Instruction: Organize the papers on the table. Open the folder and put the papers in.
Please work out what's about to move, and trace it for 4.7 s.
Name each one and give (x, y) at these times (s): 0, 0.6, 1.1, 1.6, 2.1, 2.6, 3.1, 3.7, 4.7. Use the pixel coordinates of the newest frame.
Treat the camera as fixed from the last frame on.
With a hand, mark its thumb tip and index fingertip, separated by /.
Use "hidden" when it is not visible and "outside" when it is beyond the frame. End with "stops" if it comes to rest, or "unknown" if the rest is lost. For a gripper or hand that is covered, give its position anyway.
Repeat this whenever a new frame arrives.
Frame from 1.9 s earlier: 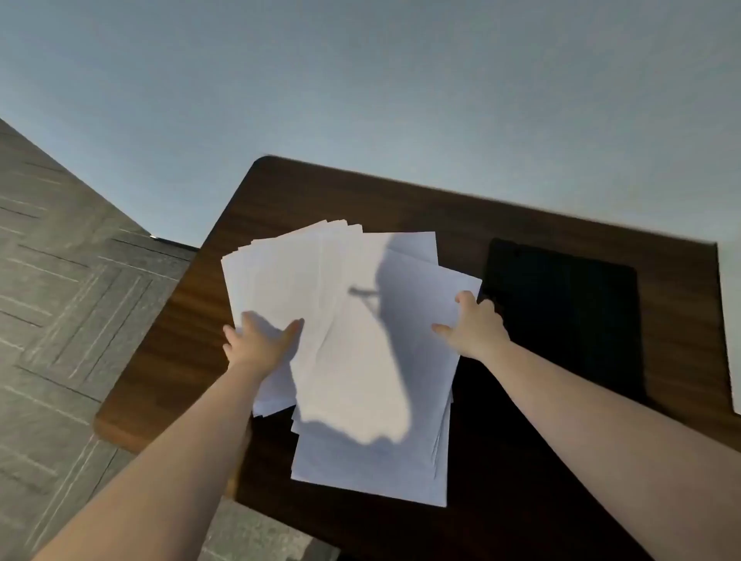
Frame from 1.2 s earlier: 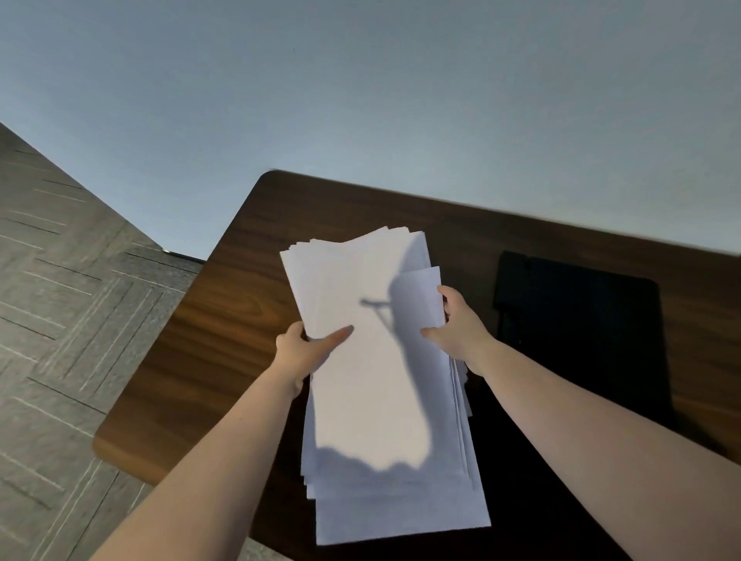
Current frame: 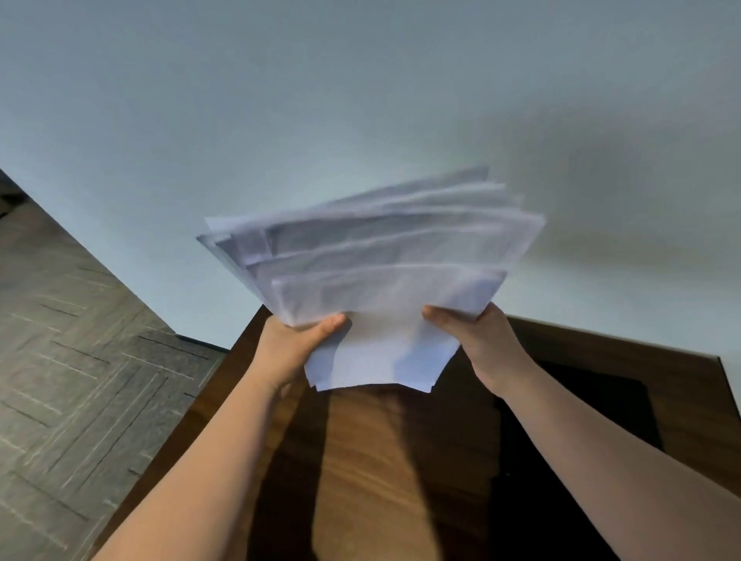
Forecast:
stack of white papers: (376, 283) (380, 319) (381, 331) (387, 325) (389, 340) (389, 333) (402, 346) (542, 453) (643, 504)
black clip folder: (579, 463) (579, 463) (579, 463) (579, 463) (579, 463) (579, 463) (579, 463) (579, 463) (535, 458)
left hand: (342, 322)/(334, 305) (343, 326)/(330, 317) (359, 360)/(346, 335) (366, 331)/(353, 317) (355, 322)/(338, 313) (353, 320)/(348, 309) (381, 335)/(368, 319) (512, 365)/(498, 380) (500, 407)/(485, 406)
right hand: (424, 314)/(425, 294) (422, 318)/(428, 302) (412, 349)/(418, 337) (417, 341)/(433, 313) (417, 337)/(430, 306) (422, 335)/(426, 317) (444, 335)/(445, 331) (581, 412)/(567, 402) (694, 462)/(689, 455)

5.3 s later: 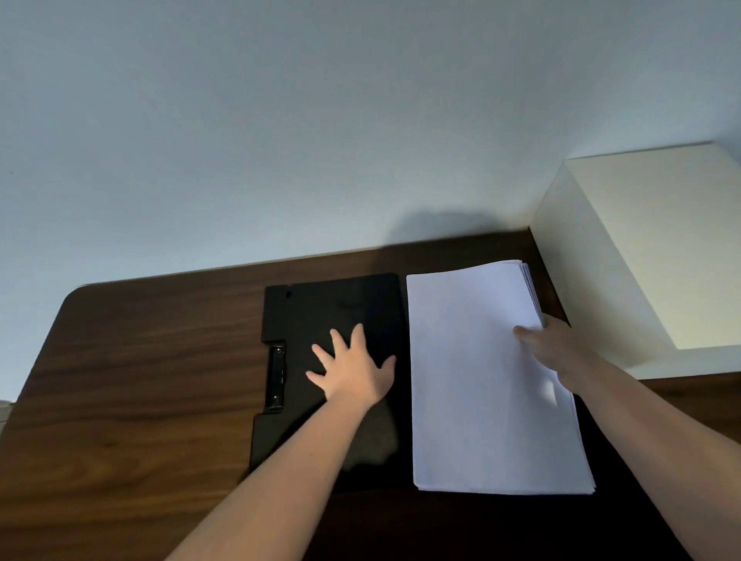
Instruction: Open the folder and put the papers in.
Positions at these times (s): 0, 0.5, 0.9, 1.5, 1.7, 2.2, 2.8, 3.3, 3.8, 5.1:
stack of white papers: (489, 379) (498, 381) (499, 381) (490, 381) (449, 370) (400, 377) (390, 356) (380, 355) (362, 357) (360, 358)
black clip folder: (336, 376) (341, 375) (338, 374) (317, 369) (296, 372) (258, 385) (263, 389) (261, 382) (249, 383) (250, 391)
left hand: (391, 354)/(357, 323) (389, 361)/(354, 316) (415, 359)/(362, 318) (360, 316)/(344, 266) (269, 276)/(263, 225) (151, 359)/(101, 334) (319, 337)/(287, 345) (297, 340)/(298, 360) (295, 339)/(292, 364) (308, 362)/(303, 328)
right hand: (517, 329)/(513, 323) (526, 330)/(519, 329) (527, 331)/(521, 330) (509, 326)/(506, 320) (471, 317)/(471, 312) (429, 324)/(434, 316) (416, 306)/(419, 301) (405, 306)/(402, 301) (391, 309)/(388, 306) (386, 308)/(382, 307)

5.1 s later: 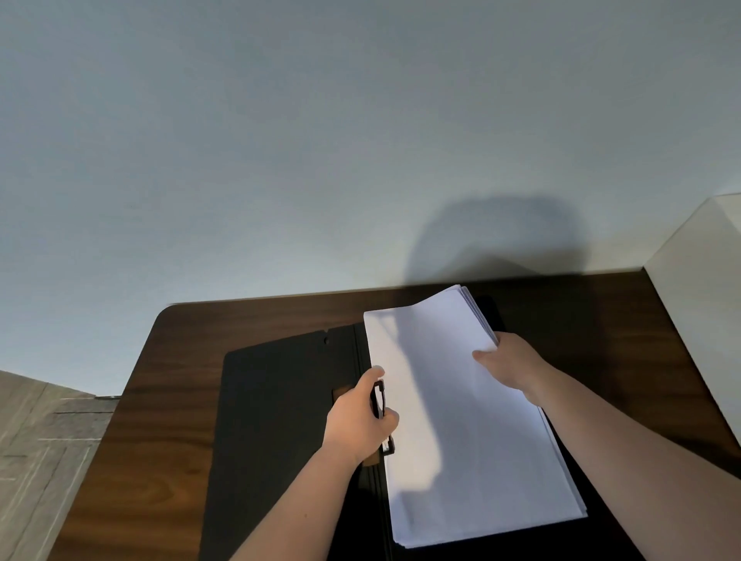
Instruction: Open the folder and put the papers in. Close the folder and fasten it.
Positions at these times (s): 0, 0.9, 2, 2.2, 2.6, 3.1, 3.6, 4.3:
black clip folder: (336, 440) (337, 443) (352, 441) (352, 443) (343, 424) (476, 429) (479, 425) (598, 387)
left hand: (390, 408)/(384, 367) (397, 404)/(378, 363) (267, 411)/(204, 427) (271, 415)/(212, 447) (269, 336)/(270, 349) (546, 325)/(511, 362) (426, 398)/(391, 385) (519, 384)/(522, 386)
right hand: (477, 354)/(470, 351) (476, 357)/(475, 347) (486, 372)/(486, 341) (487, 373)/(485, 340) (506, 374)/(494, 349) (552, 342)/(545, 329) (541, 399)/(533, 370) (575, 376)/(582, 339)

